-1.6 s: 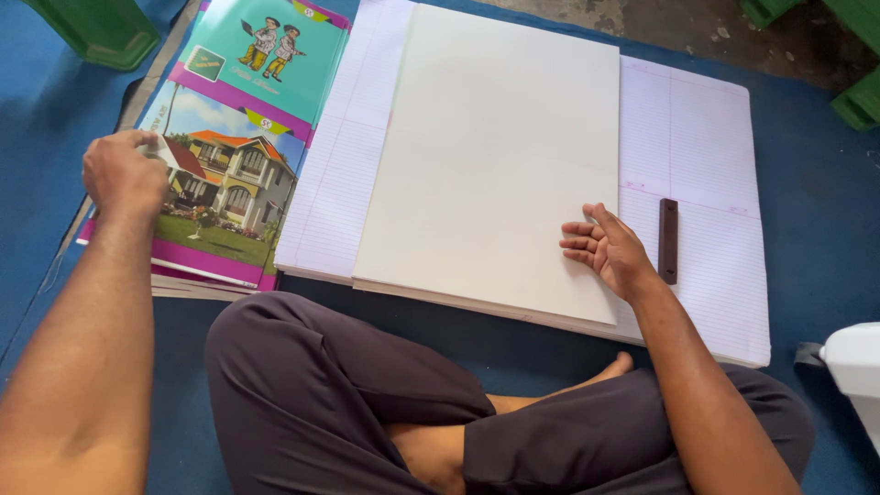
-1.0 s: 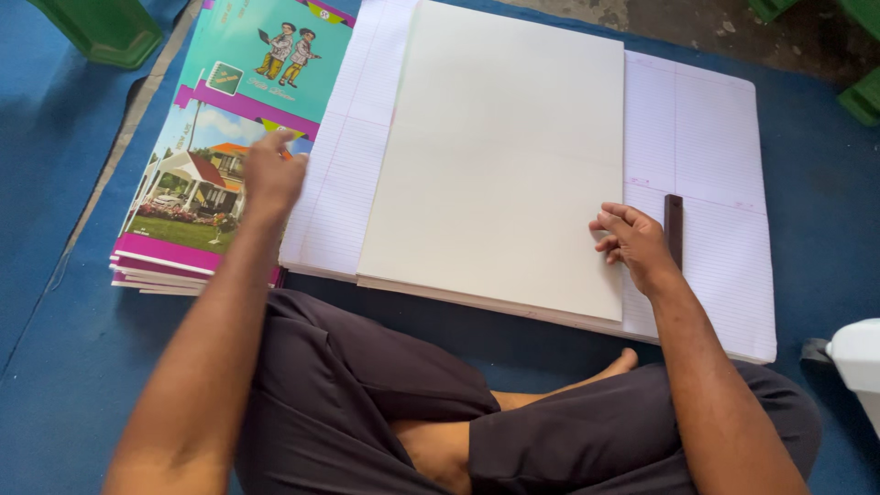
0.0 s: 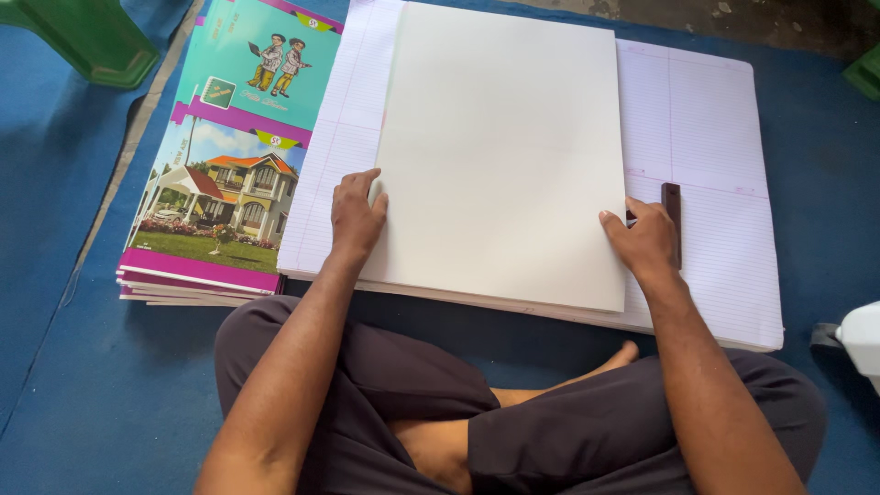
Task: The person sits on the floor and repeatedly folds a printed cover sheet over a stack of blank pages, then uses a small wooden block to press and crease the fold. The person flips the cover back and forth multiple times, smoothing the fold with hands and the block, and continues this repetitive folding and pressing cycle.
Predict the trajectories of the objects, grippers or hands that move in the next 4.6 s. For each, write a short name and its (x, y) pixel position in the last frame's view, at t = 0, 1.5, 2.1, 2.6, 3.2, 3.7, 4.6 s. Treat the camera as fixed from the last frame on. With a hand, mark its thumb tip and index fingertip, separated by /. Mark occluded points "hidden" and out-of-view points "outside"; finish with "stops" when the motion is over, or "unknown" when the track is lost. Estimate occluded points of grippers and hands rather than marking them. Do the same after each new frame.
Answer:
printed notebook cover sheet: (500, 148) (502, 145) (507, 141) (501, 145) (500, 145) (498, 142) (495, 129)
left hand: (386, 193)/(378, 166) (366, 162)/(361, 150) (375, 159)/(362, 143) (385, 207)/(384, 212) (386, 214)/(388, 216) (385, 207)/(387, 210) (463, 220)/(469, 220)
right hand: (602, 215)/(629, 202) (600, 210)/(604, 186) (604, 207)/(620, 188) (600, 206)/(604, 188) (603, 211)/(603, 219) (600, 222)/(599, 222) (593, 208)/(594, 204)

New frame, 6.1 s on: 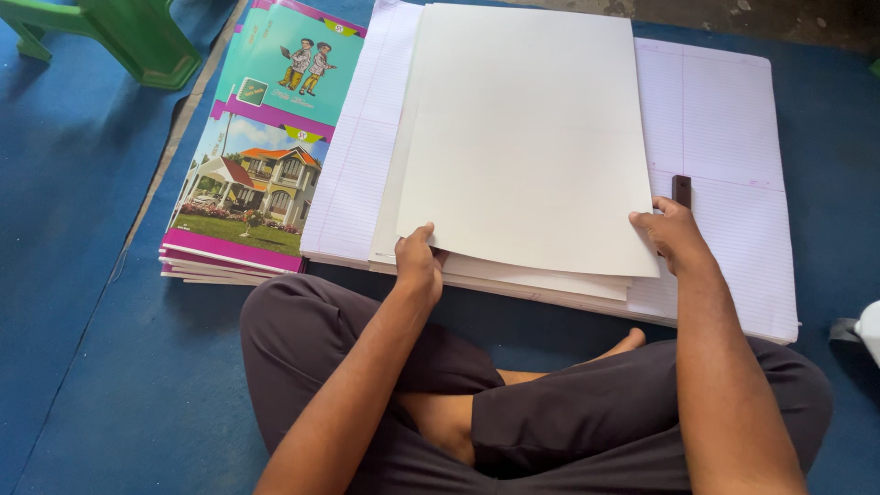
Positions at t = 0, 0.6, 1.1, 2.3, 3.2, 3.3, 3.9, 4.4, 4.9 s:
printed notebook cover sheet: (528, 135) (552, 138) (568, 133) (567, 127) (549, 112) (548, 111) (539, 110) (539, 128) (537, 132)
left hand: (427, 221)/(427, 218) (429, 197)/(417, 176) (440, 209)/(434, 183) (460, 204)/(477, 178) (512, 170)/(496, 181) (511, 170)/(501, 181) (493, 179)/(487, 188) (484, 183)/(459, 169) (462, 181)/(457, 168)
right hand: (631, 216)/(642, 203) (668, 203)/(673, 189) (682, 170)/(682, 163) (573, 206)/(580, 170) (522, 217)/(524, 183) (518, 216)/(523, 182) (554, 138)/(583, 97) (544, 154)/(573, 112) (535, 157)/(566, 117)

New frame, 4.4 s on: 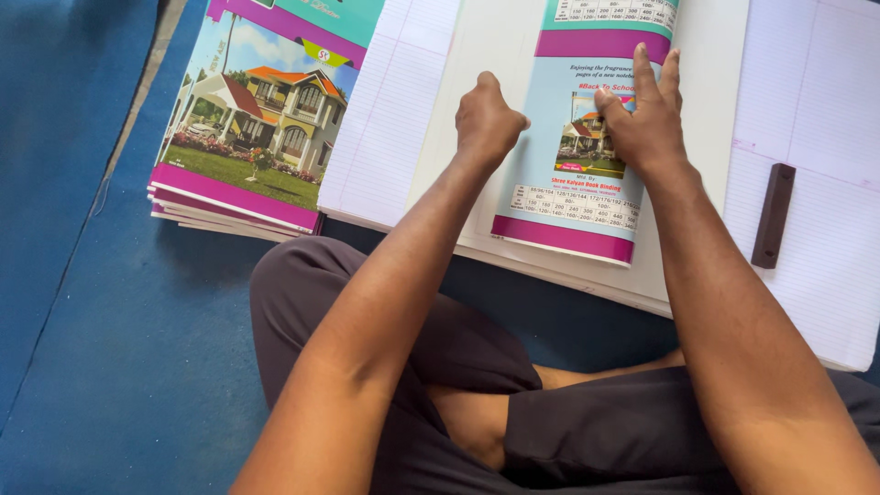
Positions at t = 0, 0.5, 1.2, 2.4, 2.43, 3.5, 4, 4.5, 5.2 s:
dark wooden block: (773, 216) (773, 216) (773, 216) (773, 216) (773, 216) (773, 216) (773, 216) (783, 216) (683, 119)
printed notebook cover sheet: (598, 59) (594, 63) (594, 66) (588, 76) (587, 78) (583, 80) (576, 82) stops
left hand: (523, 120)/(496, 100) (498, 115)/(494, 99) (499, 118)/(495, 95) (544, 133)/(542, 91) (545, 133)/(541, 92) (539, 143)/(535, 95) (526, 132)/(550, 83) (514, 141)/(544, 85) (528, 144)/(548, 87)
right hand: (599, 92)/(641, 43) (587, 95)/(631, 49) (581, 98)/(625, 49) (565, 112)/(634, 45) (564, 112)/(633, 46) (624, 119)/(649, 77) (719, 177)/(758, 158) (740, 233)/(779, 203) (640, 170)/(619, 143)

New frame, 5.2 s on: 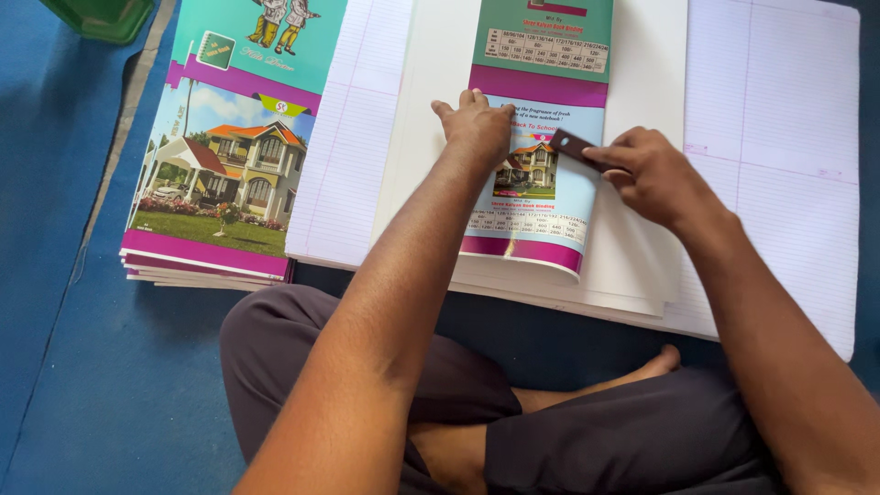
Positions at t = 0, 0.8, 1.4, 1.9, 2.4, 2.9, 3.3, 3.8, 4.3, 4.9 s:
dark wooden block: (594, 157) (606, 93) (620, 30) outside outside outside (616, 22) (601, 84) (587, 138) (575, 212)
printed notebook cover sheet: (539, 99) (540, 105) (542, 116) (541, 129) (542, 136) (540, 132) (536, 118) (531, 106) (531, 94) (534, 91)
left hand: (501, 162)/(514, 105) (516, 170)/(511, 117) (514, 178)/(513, 125) (512, 200)/(511, 137) (500, 201)/(511, 147) (509, 205)/(510, 143) (507, 181)/(510, 125) (488, 161)/(508, 113) (497, 163)/(488, 103) (494, 151)/(483, 93)
right hand: (610, 178)/(587, 153) (609, 119)/(598, 114) (615, 58)/(615, 53) (622, 37)/(622, 26) (624, 2)/outside (635, 25)/outside (629, 57)/(618, 42) (608, 102)/(589, 78) (600, 154)/(577, 128) (592, 220)/(568, 203)

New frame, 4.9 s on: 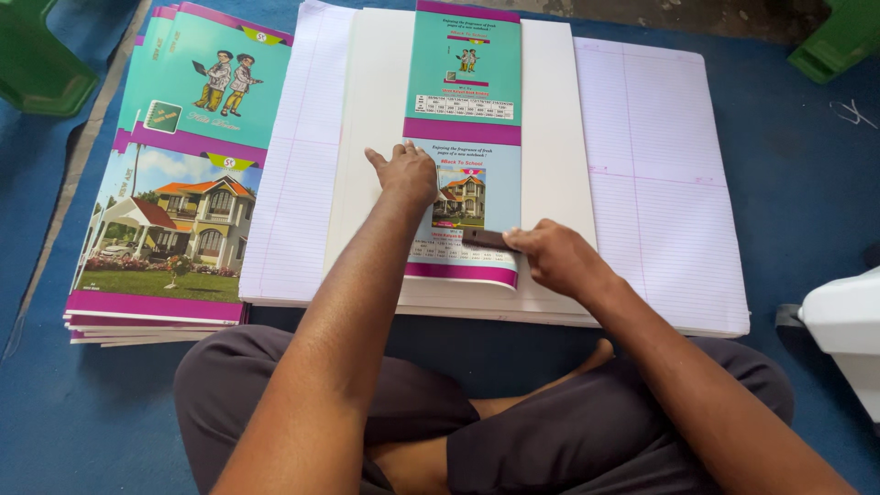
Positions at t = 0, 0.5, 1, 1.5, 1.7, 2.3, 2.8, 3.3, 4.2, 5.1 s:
dark wooden block: (500, 242) (496, 286) (510, 258) (620, 205) (627, 212) (635, 220) stops
printed notebook cover sheet: (462, 140) (461, 140) (457, 138) (454, 139) (454, 139) (454, 139) (451, 137) (449, 131) (395, 141) (285, 111)
left hand: (434, 195)/(417, 145) (426, 190)/(420, 156) (421, 202)/(420, 151) (421, 200)/(417, 151) (423, 191)/(416, 150) (456, 218)/(448, 198) (504, 238)/(457, 196) (513, 221)/(474, 164) (380, 153)/(376, 111) (206, 190)/(186, 145)
right hand: (526, 248)/(503, 236) (519, 287)/(501, 280) (531, 272)/(515, 249) (613, 223)/(618, 205) (625, 230)/(626, 213) (524, 227)/(535, 207) (518, 205)/(507, 216) (538, 181)/(498, 194) (539, 210)/(550, 189) (565, 213)/(594, 203)

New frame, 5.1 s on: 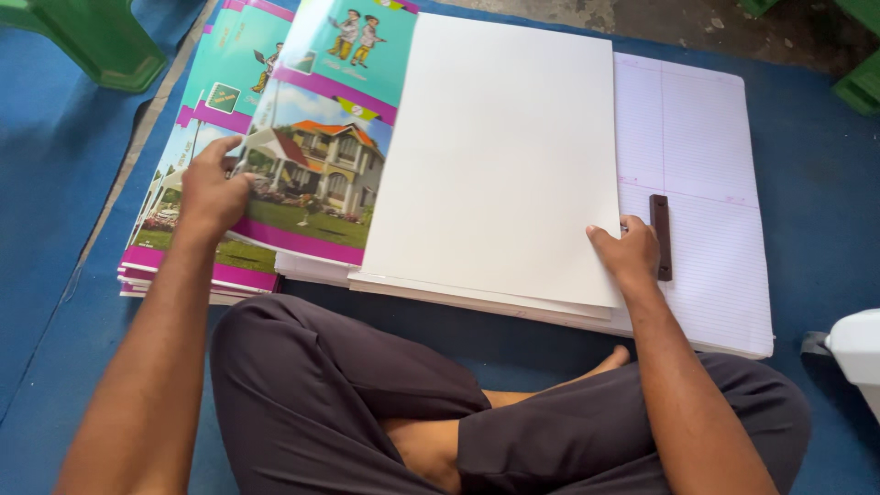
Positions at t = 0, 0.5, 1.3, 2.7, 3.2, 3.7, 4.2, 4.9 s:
printed notebook cover sheet: (330, 110) (265, 128) (239, 143) (230, 135) stops
printed notebook cover sheet: (498, 158) (500, 161) (506, 159) (520, 160) (527, 160) (535, 142) (530, 126) (510, 121)
left hand: (250, 177)/(237, 134) (179, 196)/(176, 166) (176, 200)/(164, 177) (403, 192)/(393, 169) (420, 196)/(413, 172) (428, 199)/(429, 177) (469, 171)/(462, 178) (477, 172)/(467, 183)
right hand: (589, 231)/(619, 224) (600, 232)/(629, 227) (609, 235)/(626, 236) (651, 207)/(646, 198) (627, 185)/(630, 170) (557, 200)/(554, 172) (494, 214)/(490, 183) (511, 160)/(537, 118)

